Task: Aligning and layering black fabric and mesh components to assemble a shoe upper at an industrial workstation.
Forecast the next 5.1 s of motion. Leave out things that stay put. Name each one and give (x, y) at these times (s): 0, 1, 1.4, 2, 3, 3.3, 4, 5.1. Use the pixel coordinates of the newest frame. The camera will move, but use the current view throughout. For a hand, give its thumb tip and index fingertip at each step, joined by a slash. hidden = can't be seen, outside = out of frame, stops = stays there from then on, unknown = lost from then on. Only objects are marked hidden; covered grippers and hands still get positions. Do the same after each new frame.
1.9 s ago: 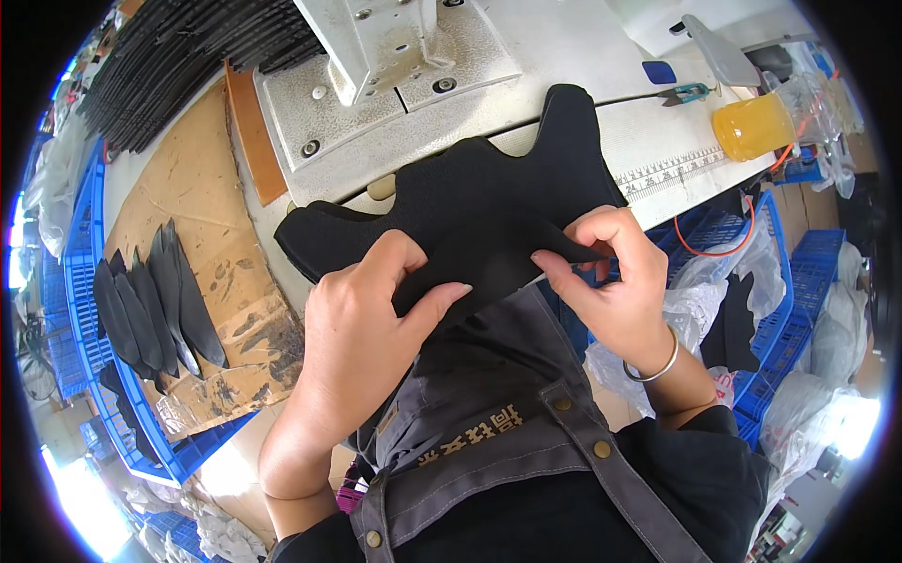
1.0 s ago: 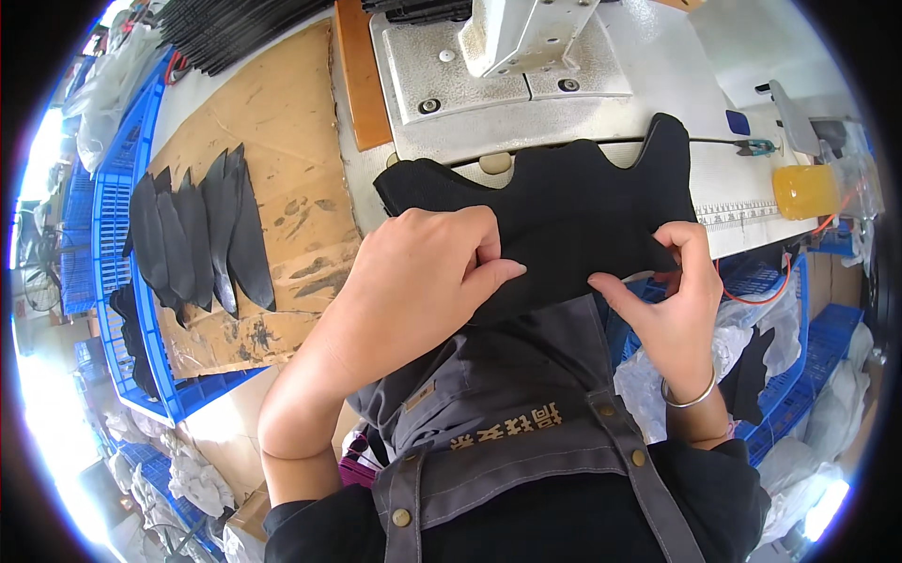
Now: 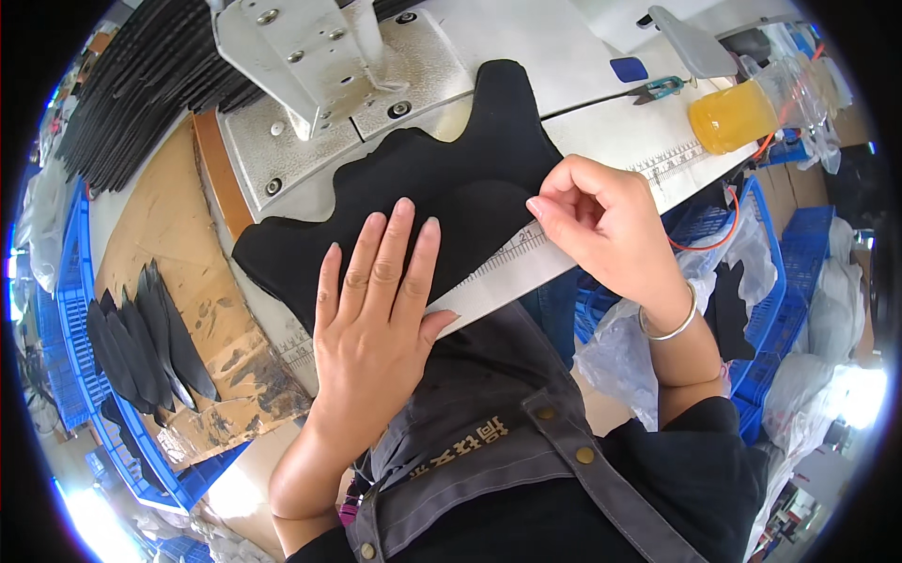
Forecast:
black fabric shoe upper: (416, 211) (422, 210) (402, 207) (306, 244) (132, 446) stops
black leaf-shaped reinforcement piece: (451, 239) (450, 241) (435, 249) (169, 396) hidden hidden hidden hidden
black leaf-shaped reinforcement piece: hidden hidden hidden hidden hidden hidden (135, 352) (102, 228)
left hand: (442, 319)/(432, 228) (442, 321)/(457, 242) (448, 324)/(425, 231) (101, 426)/(67, 358) (154, 373)/(155, 384) (202, 407)/(185, 417) (185, 392)/(153, 387) (169, 391)/(139, 380)
right hand: (538, 207)/(555, 213) (537, 212)/(553, 208) (511, 255)/(462, 197) (480, 333)/(476, 275) (373, 342)/(348, 340) (230, 382)/(219, 381) (129, 325)/(139, 324) (94, 222)/(98, 186)

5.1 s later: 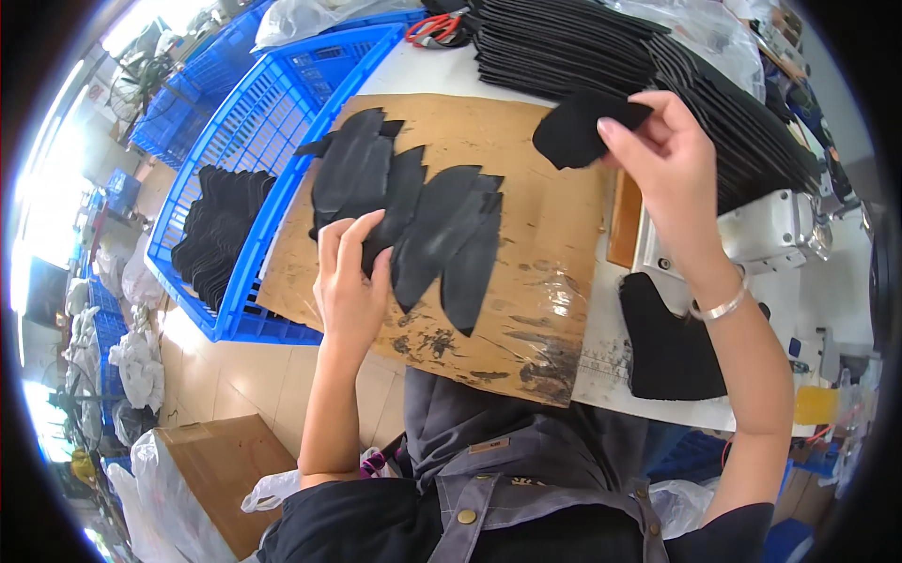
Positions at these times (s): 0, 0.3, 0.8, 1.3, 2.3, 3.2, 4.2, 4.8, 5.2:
black leaf-shaped reinforcement piece: (585, 129) (692, 314) (709, 374) (688, 378) (690, 368) (687, 365) (684, 370) (678, 369) (692, 368)
left hand: (382, 253)/(375, 213) (422, 253)/(395, 204) (674, 378)/(640, 380) (674, 394)/(642, 389) (672, 377)/(643, 362) (670, 376)/(648, 360) (660, 367)/(646, 354) (660, 386)/(703, 339) (667, 431)/(695, 365)
right hand: (601, 124)/(616, 111) (709, 326)/(751, 264) (733, 387)/(772, 337) (708, 402)/(717, 384) unknown

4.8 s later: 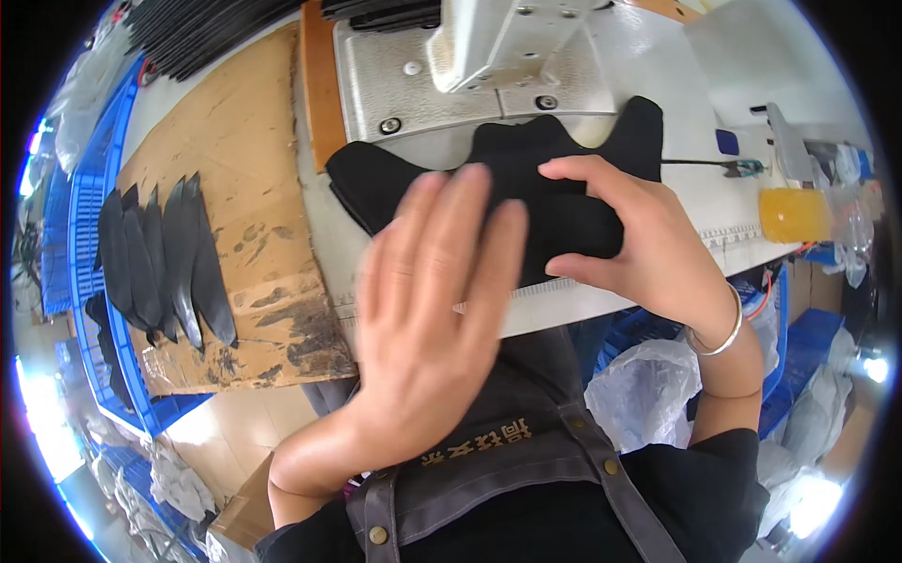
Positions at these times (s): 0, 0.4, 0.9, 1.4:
black leaf-shaped reinforcement piece: (521, 246) (544, 235) (551, 234) (523, 245)
left hand: (490, 288)/(498, 202) (558, 329)/(547, 230) unknown
right hand: (566, 261)/(560, 177) (604, 213)/(603, 170) (604, 222)/(603, 187) (605, 258)/(588, 189)

